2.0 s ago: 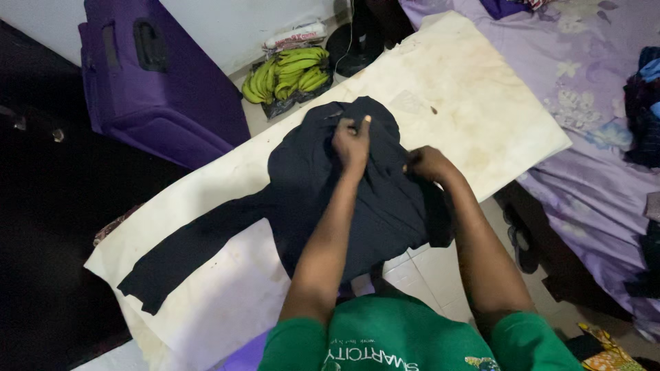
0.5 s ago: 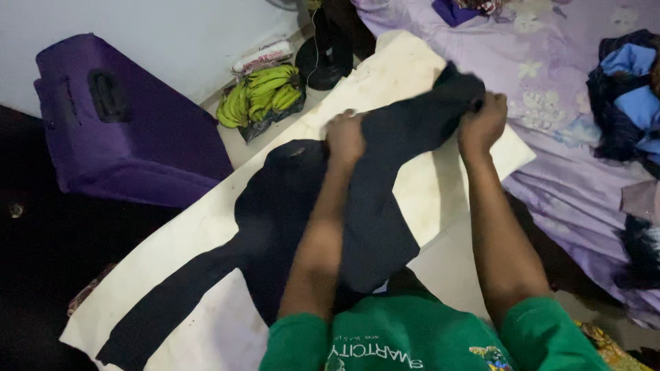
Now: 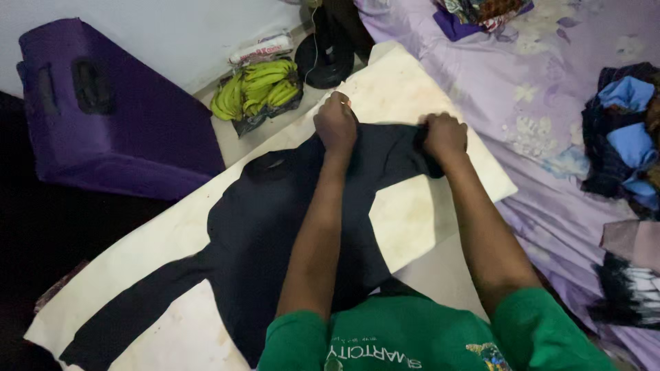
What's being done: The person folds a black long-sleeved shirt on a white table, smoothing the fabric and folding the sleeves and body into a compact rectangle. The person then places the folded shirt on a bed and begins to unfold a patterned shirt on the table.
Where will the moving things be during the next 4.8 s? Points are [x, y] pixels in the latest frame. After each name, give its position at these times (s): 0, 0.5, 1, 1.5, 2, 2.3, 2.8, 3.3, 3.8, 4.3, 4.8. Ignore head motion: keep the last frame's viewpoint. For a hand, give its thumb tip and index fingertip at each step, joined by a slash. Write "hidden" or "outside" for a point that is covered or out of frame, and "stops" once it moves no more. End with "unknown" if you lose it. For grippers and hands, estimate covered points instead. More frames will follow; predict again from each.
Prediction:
black long-sleeved shirt: [294, 237] [294, 227] [309, 208] [323, 210] [327, 215] [332, 218] [339, 216] [342, 220] [332, 215] [327, 212] [331, 205]
left hand: [344, 101]/[345, 102] [370, 140]/[364, 137] [375, 145]/[377, 143] [388, 190]/[378, 186] [410, 180]/[408, 181] [418, 204]/[409, 193] [425, 236]/[414, 221] [420, 245]/[415, 242] [406, 239]/[395, 240] [427, 160]/[426, 155] [421, 142]/[412, 119]
right hand: [424, 138]/[429, 121] [415, 142]/[416, 140] [386, 178]/[392, 180] [415, 175]/[427, 172] [419, 200]/[417, 187] [431, 198]/[429, 189] [439, 196]/[449, 199] [445, 214]/[452, 215] [442, 211]/[450, 211] [453, 214]/[457, 212] [423, 181]/[432, 153]

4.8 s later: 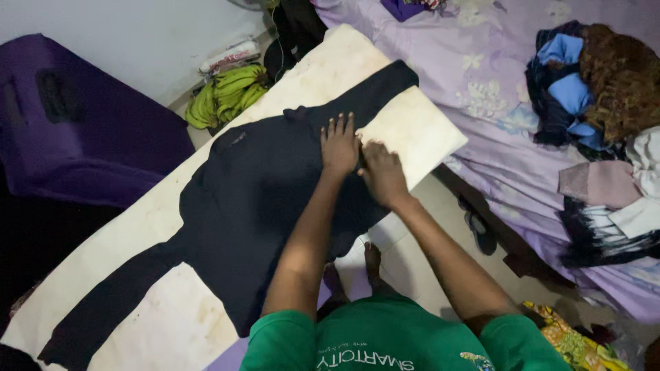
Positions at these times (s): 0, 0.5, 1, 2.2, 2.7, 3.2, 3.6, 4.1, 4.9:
black long-sleeved shirt: [276, 204] [273, 195] [276, 205] [268, 208] [282, 212] [285, 196] [276, 188] [274, 192] [298, 177]
left hand: [358, 137]/[349, 115] [319, 104]/[324, 89] [292, 90]/[292, 89] [299, 113]/[292, 93] [301, 130]/[288, 115] [280, 112]/[280, 112] [325, 129]/[323, 118] [337, 161]/[323, 145] [256, 187]/[258, 168]
right hand: [362, 173]/[368, 145] [376, 123]/[371, 116] [379, 107]/[375, 88] [378, 104]/[374, 87] [339, 94]/[338, 91] [330, 93]/[328, 81] [336, 147]/[334, 127] [367, 156]/[369, 144] [285, 206]/[290, 198]

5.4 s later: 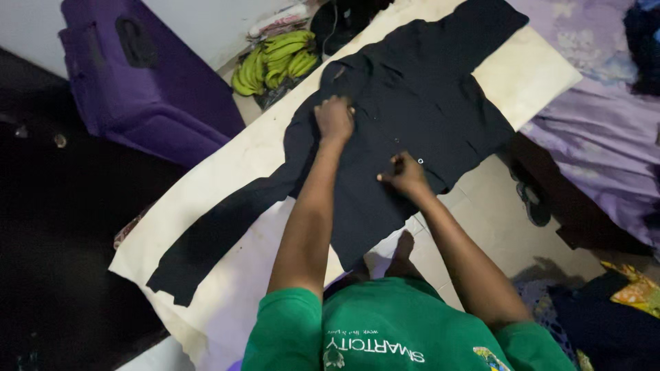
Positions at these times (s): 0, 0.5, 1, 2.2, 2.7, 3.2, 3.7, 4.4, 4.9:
black long-sleeved shirt: [387, 134] [380, 141] [379, 136] [399, 149] [396, 141] [392, 127] [372, 124] [371, 130] [368, 131]
left hand: [350, 108]/[347, 103] [344, 104]/[342, 102] [368, 122]/[360, 100] [303, 127]/[300, 126] [304, 131]/[296, 125] [337, 176]/[329, 185] [307, 154]/[309, 159] [306, 172]/[296, 169] [274, 181]/[269, 182]
right hand: [380, 177]/[393, 165] [424, 182]/[434, 180] [386, 158]/[391, 135] [329, 110]/[338, 102] [346, 101]/[344, 87] [356, 186]/[358, 184] [354, 210]/[358, 203] [345, 221]/[352, 215] [310, 189]/[310, 169]

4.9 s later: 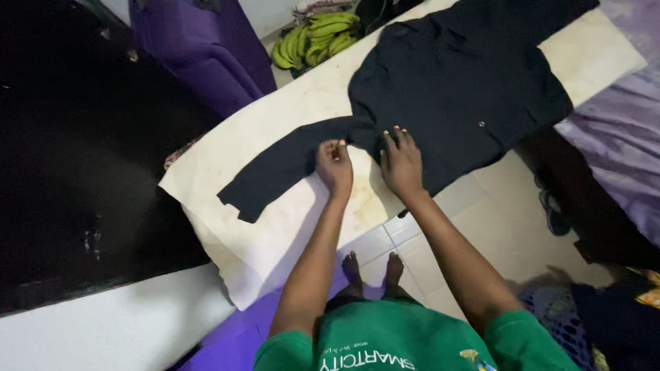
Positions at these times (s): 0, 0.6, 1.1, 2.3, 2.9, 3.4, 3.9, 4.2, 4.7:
black long-sleeved shirt: [454, 101] [464, 89] [467, 76] [456, 94] [455, 100] [456, 106] [458, 97] stops
left hand: [344, 142]/[338, 143] [310, 201]/[275, 175] [284, 175]/[277, 165] [360, 80]/[359, 78] [350, 78]/[353, 72] [364, 76]/[355, 70] [390, 139]/[384, 123] [384, 131]/[381, 114] [400, 125]/[396, 105]
right hand: [384, 152]/[387, 132] [306, 194]/[301, 161] [298, 186]/[291, 147] [390, 164]/[390, 154] [388, 120]/[402, 115] [395, 123]/[409, 108] [401, 163]/[405, 160] [393, 173]/[398, 172] [414, 147]/[415, 134]

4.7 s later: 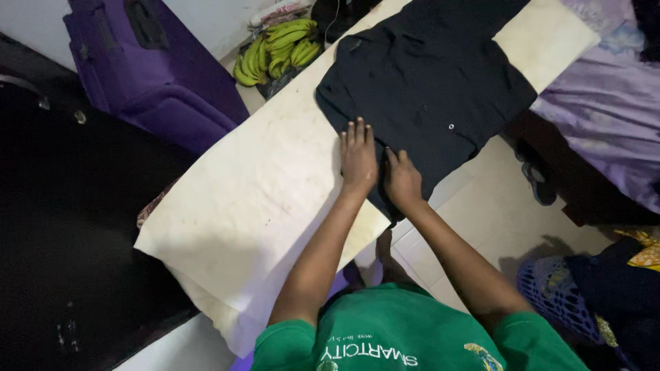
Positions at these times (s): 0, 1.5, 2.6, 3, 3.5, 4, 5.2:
black long-sleeved shirt: [421, 103] [417, 111] [419, 113] [421, 109] [418, 100] [424, 120] [414, 123]
left hand: [372, 142]/[364, 122] [417, 163]/[390, 132] [384, 164]/[371, 138] [386, 164]/[373, 136] [381, 134]/[370, 115] [397, 85]/[388, 77] [371, 87]/[368, 80]
right hand: [389, 162]/[388, 148] [424, 154]/[429, 155] [387, 213]/[383, 204] [382, 196]/[385, 177] [428, 154]/[440, 136] [451, 152]/[449, 144] [428, 158]/[434, 145]

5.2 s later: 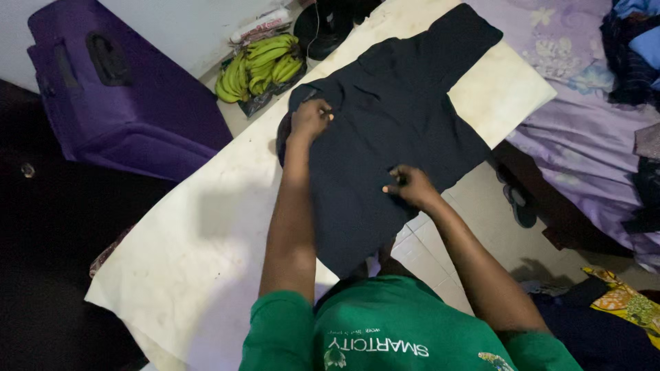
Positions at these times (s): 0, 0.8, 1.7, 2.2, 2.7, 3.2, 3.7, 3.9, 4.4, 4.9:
left hand: [331, 117]/[328, 110] [342, 129]/[333, 114] [382, 120]/[368, 102] [446, 42]/[445, 24] [447, 29]/[447, 25] [374, 82]/[373, 82] [397, 100]/[391, 92] [416, 113]/[412, 99] [384, 102]/[367, 85] [371, 105]/[364, 91]
right hand: [386, 191]/[393, 177] [402, 190]/[412, 187] [384, 174]/[395, 147] [481, 45]/[495, 28] [490, 20]/[490, 17] [415, 90]/[414, 87] [415, 69]/[420, 70] [415, 74]/[422, 66] [449, 173]/[442, 166] [432, 124]/[444, 121]

